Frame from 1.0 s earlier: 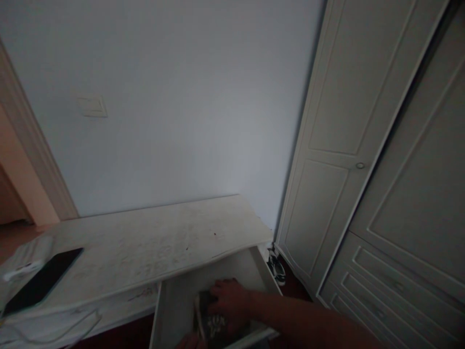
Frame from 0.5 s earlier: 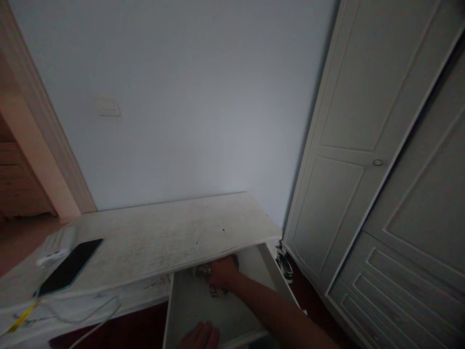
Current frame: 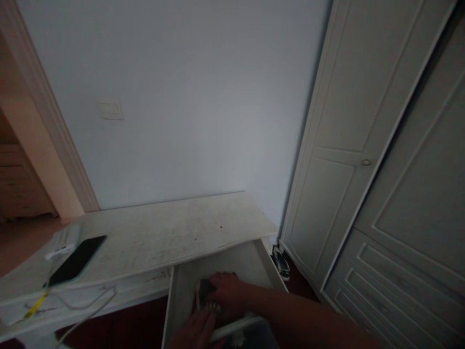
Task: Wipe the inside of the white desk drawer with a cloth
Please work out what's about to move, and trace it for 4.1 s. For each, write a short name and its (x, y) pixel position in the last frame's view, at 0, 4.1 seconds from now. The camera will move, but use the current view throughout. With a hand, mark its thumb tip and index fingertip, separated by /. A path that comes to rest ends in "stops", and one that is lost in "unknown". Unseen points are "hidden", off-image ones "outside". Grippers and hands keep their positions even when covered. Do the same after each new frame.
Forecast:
dark brown patterned cloth: (214, 298) (261, 309)
left hand: (217, 335)/(213, 317) (195, 326)/(200, 323)
right hand: (216, 318)/(206, 299) (270, 346)/(255, 307)

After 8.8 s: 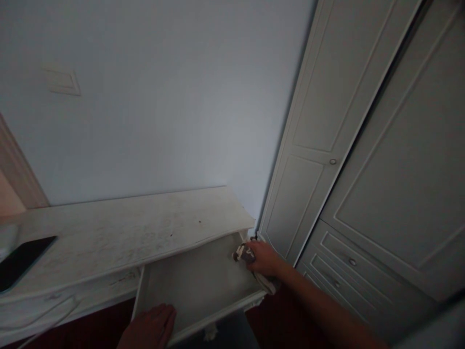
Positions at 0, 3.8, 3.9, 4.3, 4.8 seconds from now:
dark brown patterned cloth: (254, 264) (229, 250) (209, 265) (211, 261) (167, 276)
right hand: (249, 266)/(244, 252) (221, 258)/(216, 252) (206, 275)/(201, 262) (202, 269)/(204, 247) (151, 293)/(156, 266)

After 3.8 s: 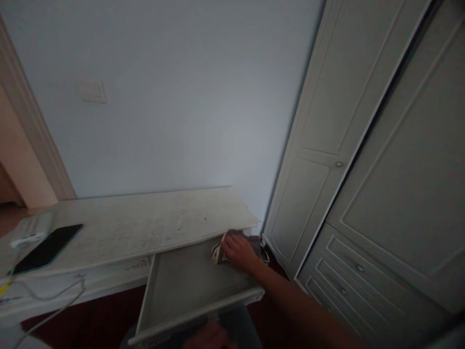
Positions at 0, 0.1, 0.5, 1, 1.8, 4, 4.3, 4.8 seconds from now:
dark brown patterned cloth: (232, 247) (213, 260) (215, 257) (174, 268) (211, 256) (197, 284) (205, 276) (220, 255)
right hand: (224, 254)/(220, 249) (210, 269)/(206, 256) (206, 263)/(209, 243) (159, 282)/(165, 258) (200, 257)/(202, 240) (190, 308)/(174, 298) (202, 291)/(188, 276) (211, 261)/(214, 246)

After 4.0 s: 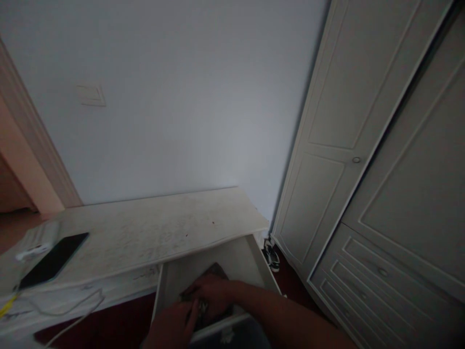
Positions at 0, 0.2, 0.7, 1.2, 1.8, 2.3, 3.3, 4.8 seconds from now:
dark brown patterned cloth: (208, 293) (215, 284) (230, 260) (201, 278) (234, 260) (191, 278) (193, 268) (201, 295)
right hand: (201, 320)/(184, 309) (213, 300)/(198, 284) (221, 267)/(223, 251) (197, 299)/(185, 274) (225, 265)/(228, 245) (185, 299)/(178, 272) (182, 285)/(182, 256) (204, 320)/(192, 291)

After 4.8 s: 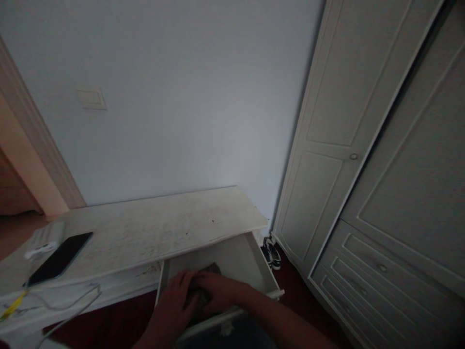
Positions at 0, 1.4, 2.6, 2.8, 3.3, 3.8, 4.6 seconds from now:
dark brown patterned cloth: (201, 290) (215, 262) (221, 279) (210, 264) (239, 258) (194, 291) (229, 273)
left hand: (196, 296)/(198, 278) (209, 268)/(223, 253) (220, 304)/(229, 271) (207, 274)/(212, 256) (245, 265)/(244, 244) (185, 309)/(205, 293) (223, 290)/(236, 271)

